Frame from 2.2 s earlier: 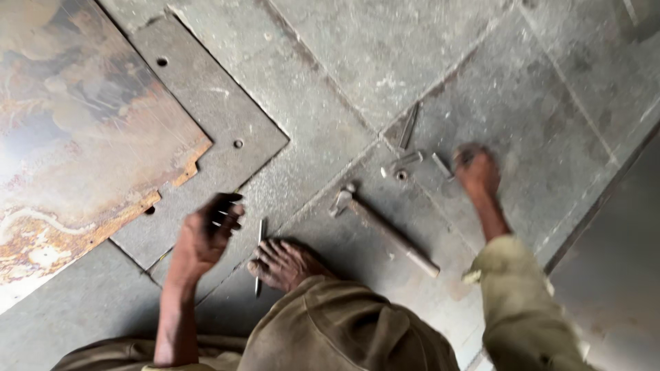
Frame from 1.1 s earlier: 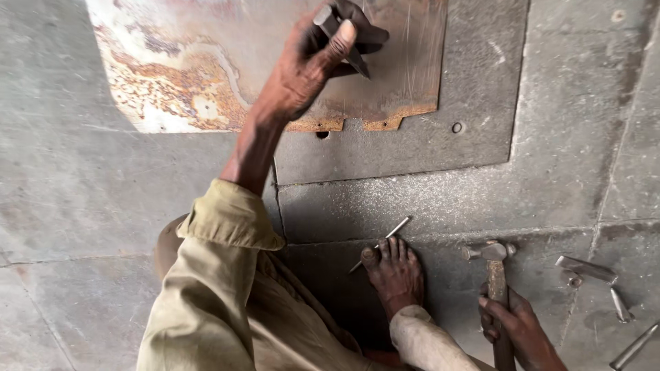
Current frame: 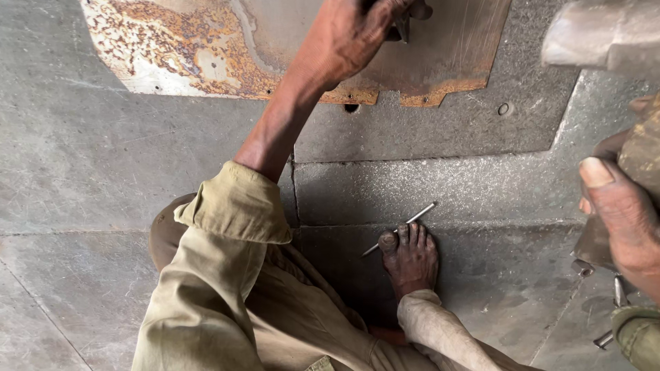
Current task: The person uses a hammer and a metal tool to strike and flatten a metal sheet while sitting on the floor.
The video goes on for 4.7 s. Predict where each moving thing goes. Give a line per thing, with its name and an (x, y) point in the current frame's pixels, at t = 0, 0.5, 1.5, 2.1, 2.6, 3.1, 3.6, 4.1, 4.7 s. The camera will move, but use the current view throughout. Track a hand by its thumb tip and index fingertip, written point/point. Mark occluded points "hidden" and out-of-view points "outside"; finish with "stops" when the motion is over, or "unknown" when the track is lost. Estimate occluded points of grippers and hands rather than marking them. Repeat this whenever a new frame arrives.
rusty metal sheet: (278, 41) (278, 41) (278, 41) (278, 41) (278, 41) (425, 51) (466, 67) stops
wooden-handled ball-peen hammer: (631, 144) (635, 143) (556, 183) (542, 187) (509, 184) (500, 206) (485, 174) (578, 189) (537, 202)
dark steel punch: (402, 23) (401, 27) (344, 34) (382, 33) (304, 52) (233, 70) (369, 51) (420, 61) (341, 20)
left hand: outside/(420, 5) (399, 6)/(404, 2) (355, 17)/(358, 10) (374, 52)/(377, 40) (128, 18)/(126, 26) (266, 76)/(269, 82) (382, 65)/(377, 24) (414, 69)/(418, 43) (331, 1)/outside
right hand: (390, 233)/(404, 220) (390, 234)/(402, 219) (525, 176)/(540, 169) (520, 182)/(540, 157) (490, 168)/(505, 161) (473, 191)/(489, 177) (465, 169)/(483, 144) (542, 186)/(565, 160) (507, 162)/(528, 157)

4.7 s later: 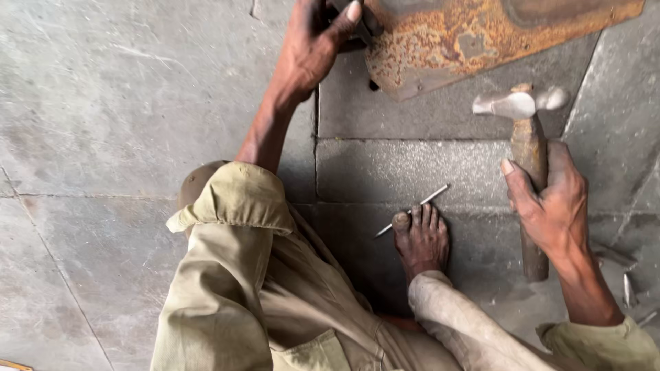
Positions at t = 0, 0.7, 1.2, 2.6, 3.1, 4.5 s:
rusty metal sheet: (485, 33) (485, 33) outside outside (514, 34) (514, 34)
wooden-handled ball-peen hammer: (529, 165) (486, 191) hidden hidden outside (563, 72)
dark steel punch: (359, 26) (288, 4) (316, 47) outside (313, 70) outside
thin metal scriber rod: (412, 210) (412, 210) (399, 166) (609, 181) stops
left hand: (352, 8)/outside (301, 3)/outside (337, 39)/(339, 46) outside (324, 60)/(322, 65) outside
right hand: (506, 161)/(526, 157) (458, 161)/(476, 134) (446, 155)/(431, 139) (388, 211)/(383, 189) (386, 233)/(379, 207) (531, 119)/(562, 105)

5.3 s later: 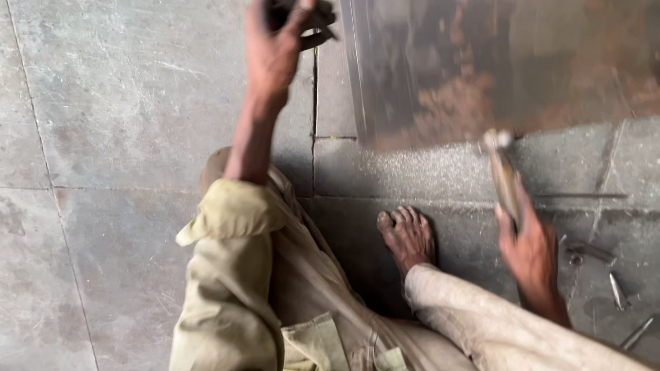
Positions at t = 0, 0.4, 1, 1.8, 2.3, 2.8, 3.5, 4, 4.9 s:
rusty metal sheet: (495, 62) (513, 106) (513, 106) (513, 106) (513, 106) (513, 106) outside outside outside
wooden-handled ball-peen hammer: (505, 183) (511, 182) (515, 181) (520, 177) (512, 205) (494, 156) (489, 230) stops
dark steel punch: (318, 21) (348, 43) (361, 63) (397, 78) (411, 80) (418, 97) (325, 70) (236, 75) (436, 154)
left hand: outside/(313, 1) (350, 30)/(353, 26) (362, 56)/(362, 44) (410, 91)/(409, 77) (423, 91)/(423, 81) (415, 108)/(421, 90) (341, 70)/(327, 90) (286, 83)/(267, 98) outside/(646, 99)
right hand: (505, 214)/(527, 183) (502, 210)/(526, 176) (507, 206)/(533, 172) (511, 207)/(528, 167) (512, 237)/(527, 203) (502, 202)/(516, 170) (388, 221)/(383, 196) (528, 129)/(488, 123) (568, 87)/(558, 79)

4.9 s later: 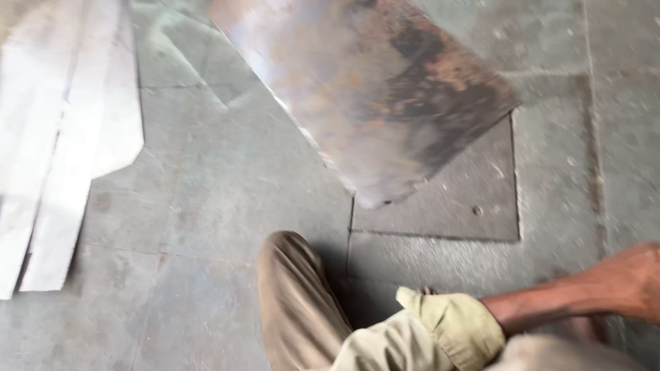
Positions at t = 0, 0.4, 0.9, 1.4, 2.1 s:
rusty metal sheet: (371, 88) (371, 88) (375, 85) (404, 76) (404, 161)
dark steel punch: (456, 270) (529, 307) hidden hidden outside
left hand: (639, 261)/(624, 231) (381, 191)/(383, 184) (331, 144)/(334, 148) (352, 118)/(356, 130) (324, 184)/(326, 187)
right hand: (545, 218)/(540, 213) (526, 304)/(525, 298) (428, 298)/(434, 284) (433, 176)/(427, 185) outside

